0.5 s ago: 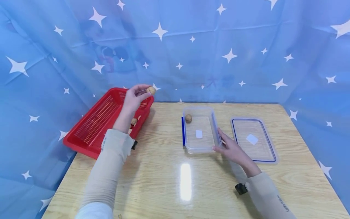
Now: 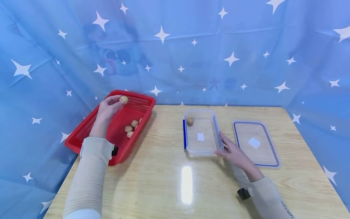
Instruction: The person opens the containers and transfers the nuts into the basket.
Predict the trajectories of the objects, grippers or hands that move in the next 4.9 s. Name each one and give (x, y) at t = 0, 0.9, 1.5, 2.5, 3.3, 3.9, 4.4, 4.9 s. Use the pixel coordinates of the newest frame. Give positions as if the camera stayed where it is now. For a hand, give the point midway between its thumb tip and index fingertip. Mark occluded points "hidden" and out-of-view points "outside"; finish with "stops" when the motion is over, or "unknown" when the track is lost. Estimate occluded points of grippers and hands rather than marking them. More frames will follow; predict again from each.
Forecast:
light tan walnut: (124, 99) (128, 121) (127, 124) stops
left hand: (127, 98) (132, 120) (130, 114) (142, 93) (160, 91) (177, 97) (194, 108) (210, 116)

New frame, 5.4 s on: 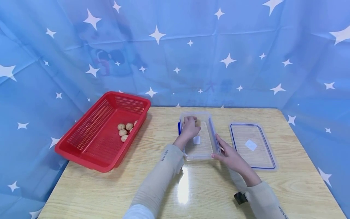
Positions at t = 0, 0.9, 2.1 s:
brown walnut: hidden (207, 136) (166, 91)
left hand: (203, 123) (214, 138) (176, 92)

